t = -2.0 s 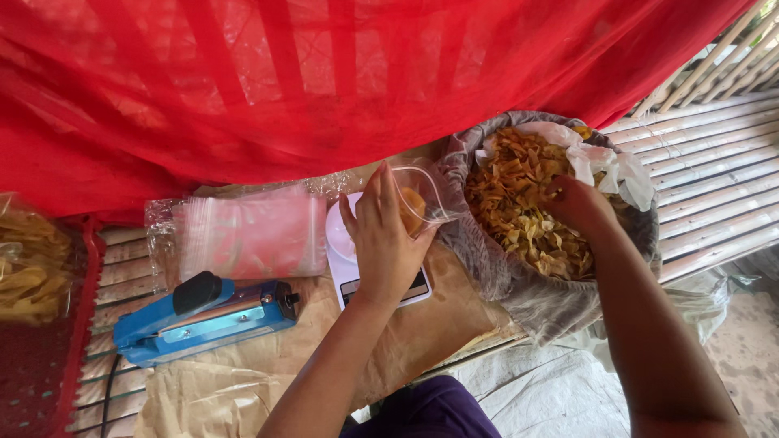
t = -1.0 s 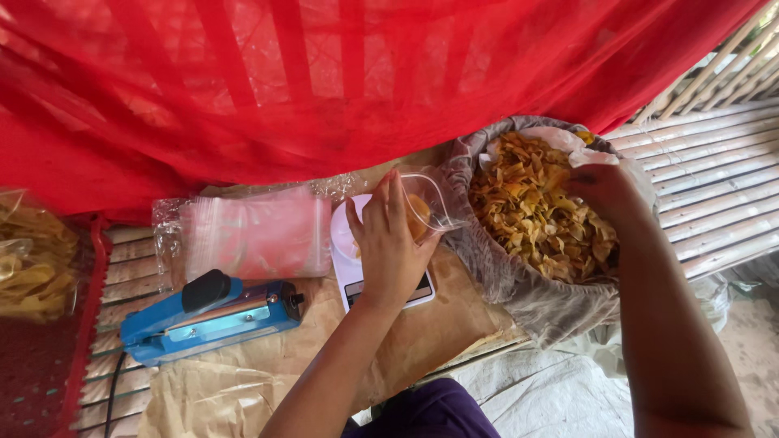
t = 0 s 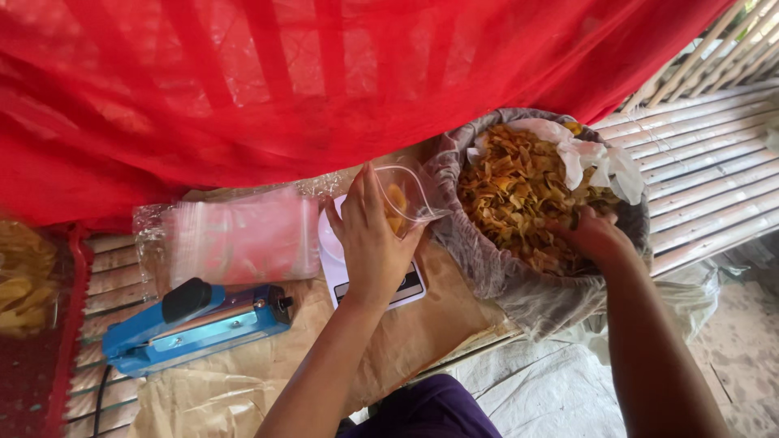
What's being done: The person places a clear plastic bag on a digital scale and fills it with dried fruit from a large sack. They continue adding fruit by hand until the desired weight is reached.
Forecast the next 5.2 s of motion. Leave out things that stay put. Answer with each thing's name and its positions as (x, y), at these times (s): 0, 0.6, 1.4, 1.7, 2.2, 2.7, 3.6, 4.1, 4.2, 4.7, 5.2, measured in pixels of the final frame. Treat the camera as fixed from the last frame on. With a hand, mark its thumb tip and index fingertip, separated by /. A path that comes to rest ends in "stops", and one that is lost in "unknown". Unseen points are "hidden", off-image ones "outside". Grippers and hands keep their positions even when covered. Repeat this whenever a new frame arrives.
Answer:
clear zip bag of dried fruit: (397, 204) (392, 206) (397, 204) (403, 204) (404, 209) (401, 213) (402, 208) (382, 196) (385, 197) (415, 211) (397, 202)
dried fruit slice: hidden hidden hidden hidden hidden hidden hidden (502, 199) (500, 195) (450, 172) hidden
left hand: (428, 224)/(365, 167) (424, 223)/(360, 167) (428, 220)/(366, 162) (434, 222)/(373, 164) (434, 230)/(380, 171) (430, 232)/(374, 174) (433, 229)/(379, 167) (414, 214)/(346, 158) (414, 215)/(348, 158) (444, 232)/(396, 171) (423, 226)/(364, 162)
right hand: (552, 228)/(590, 213) (538, 229)/(578, 207) (535, 167)/(539, 152) (532, 193)/(529, 178) (526, 206)/(524, 189) (543, 186)/(542, 181) (462, 162)/(464, 152) (496, 207)/(511, 192) (493, 205)/(508, 190) (466, 176)/(462, 163) (507, 175)/(507, 168)

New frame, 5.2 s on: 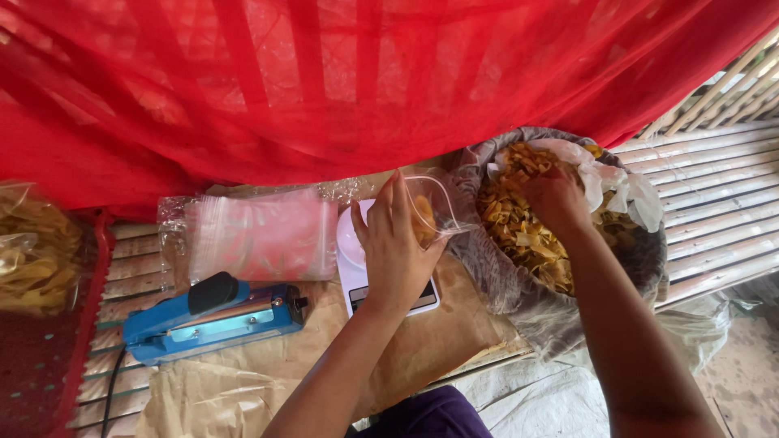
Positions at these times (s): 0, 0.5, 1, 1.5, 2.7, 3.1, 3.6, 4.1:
clear zip bag of dried fruit: (422, 215) (438, 220) (416, 212) (425, 218) stops
dried fruit slice: hidden (499, 191) (424, 208) (436, 213) hidden hidden hidden hidden
left hand: (446, 240)/(395, 174) (465, 245)/(420, 180) (443, 230)/(384, 171) (450, 241)/(401, 177) stops
right hand: (526, 195)/(526, 187) (522, 186)/(516, 176) (495, 221)/(491, 207) (491, 225)/(487, 206) (528, 188)/(531, 186) (550, 204)/(555, 209) (534, 268)/(561, 235) (564, 194)/(563, 184)

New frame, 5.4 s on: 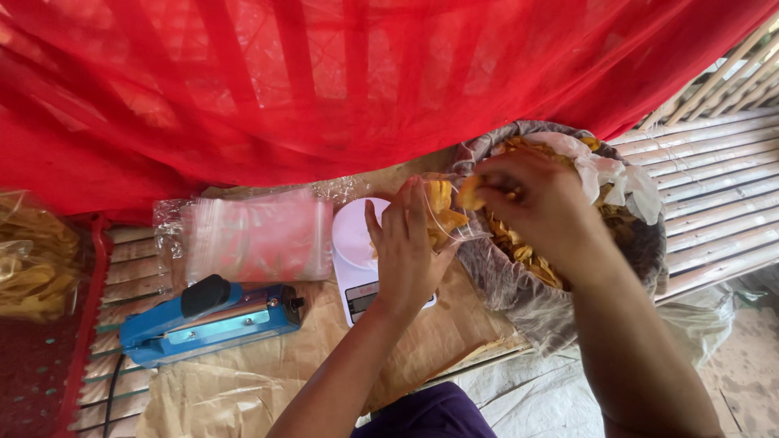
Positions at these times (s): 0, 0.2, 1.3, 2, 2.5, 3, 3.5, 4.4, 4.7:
clear zip bag of dried fruit: (436, 214) (421, 211) (398, 195) (419, 194) (386, 170) (394, 194) (378, 202) (384, 198) (384, 198)
dried fruit slice: (439, 193) (417, 187) hidden hidden hidden hidden hidden hidden hidden
left hand: (457, 243)/(414, 181) (450, 240)/(391, 178) (353, 240)/(357, 236) (377, 244)/(378, 247) (328, 225)/(374, 215) (334, 230)/(371, 206) (351, 201)/(327, 171) (352, 203)/(346, 184) (354, 205)/(348, 187)
right hand: (482, 197)/(479, 172) (442, 197)/(433, 175) (431, 211)/(424, 200) (445, 176)/(442, 160) (428, 162)/(423, 144) (411, 166)/(408, 153) (394, 194)/(389, 184) (537, 270)/(569, 250) (530, 269)/(556, 232)

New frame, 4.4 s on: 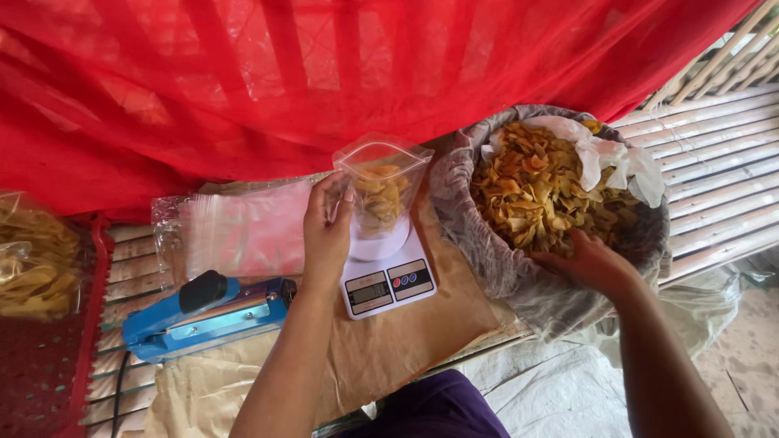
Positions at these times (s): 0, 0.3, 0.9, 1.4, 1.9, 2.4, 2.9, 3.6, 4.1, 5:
dried fruit slice: hidden hidden hidden (544, 228) (479, 135) hidden hidden hidden hidden hidden
dried fruit slice: hidden hidden hidden hidden hidden hidden (561, 220) (402, 133) (380, 165) hidden
right hand: (540, 259)/(572, 238) (532, 258)/(559, 220) (545, 220)/(542, 208) (554, 240)/(553, 228) (504, 141)/(497, 119) (464, 132)/(460, 113) (563, 222)/(571, 212) (419, 117)/(420, 111) (561, 151)/(564, 145) (468, 136)/(460, 120)

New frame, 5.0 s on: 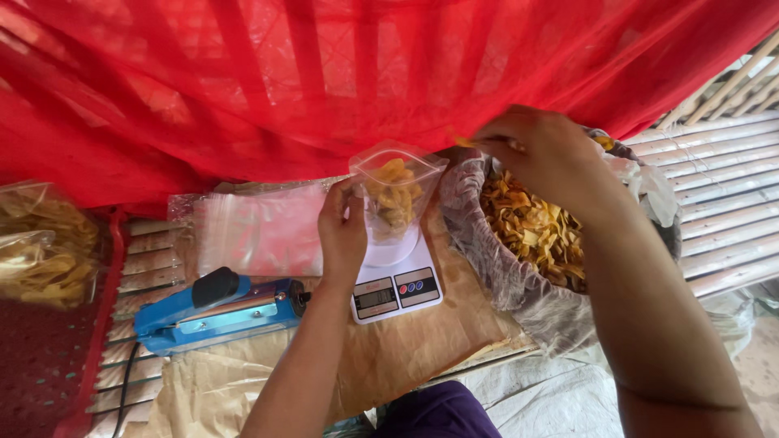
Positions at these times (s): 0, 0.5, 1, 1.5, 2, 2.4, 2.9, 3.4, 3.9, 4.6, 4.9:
dried fruit slice: hidden hidden hidden hidden hidden hidden hidden (574, 219) (435, 140) hidden hidden
dried fruit slice: hidden hidden hidden hidden hidden hidden hidden hidden hidden (547, 219) (565, 227)
right hand: (482, 146)/(476, 130) (560, 168)/(561, 161) (573, 237)/(576, 234) (543, 169)/(545, 157) (450, 144)/(446, 138) (563, 226)/(570, 223) (567, 241)/(573, 224) (584, 226)/(587, 220) (457, 136)/(454, 122) (536, 227)/(538, 209) (573, 226)/(570, 210)

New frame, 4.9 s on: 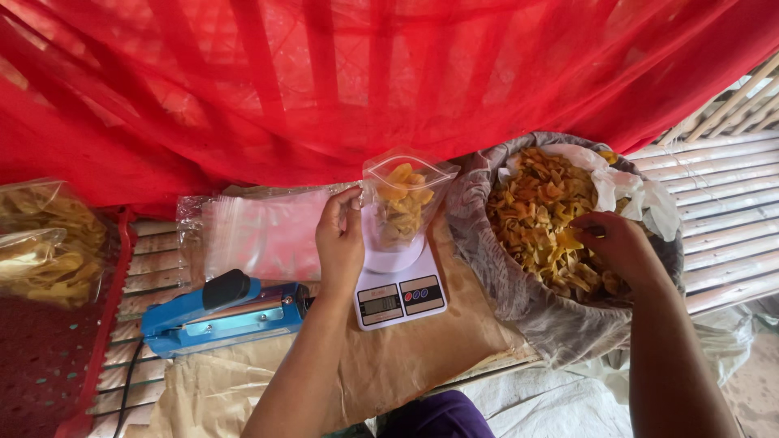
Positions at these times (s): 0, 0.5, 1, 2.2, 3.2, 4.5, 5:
dried fruit slice: (568, 238) (432, 144) hidden hidden hidden hidden hidden
dried fruit slice: hidden hidden hidden hidden (558, 242) (410, 175) (410, 175)
right hand: (577, 238)/(574, 222) (444, 144)/(438, 125) (531, 211)/(528, 201) (554, 190)/(553, 176) (545, 255)/(553, 231) (566, 205)/(580, 189) (550, 250)/(563, 222)

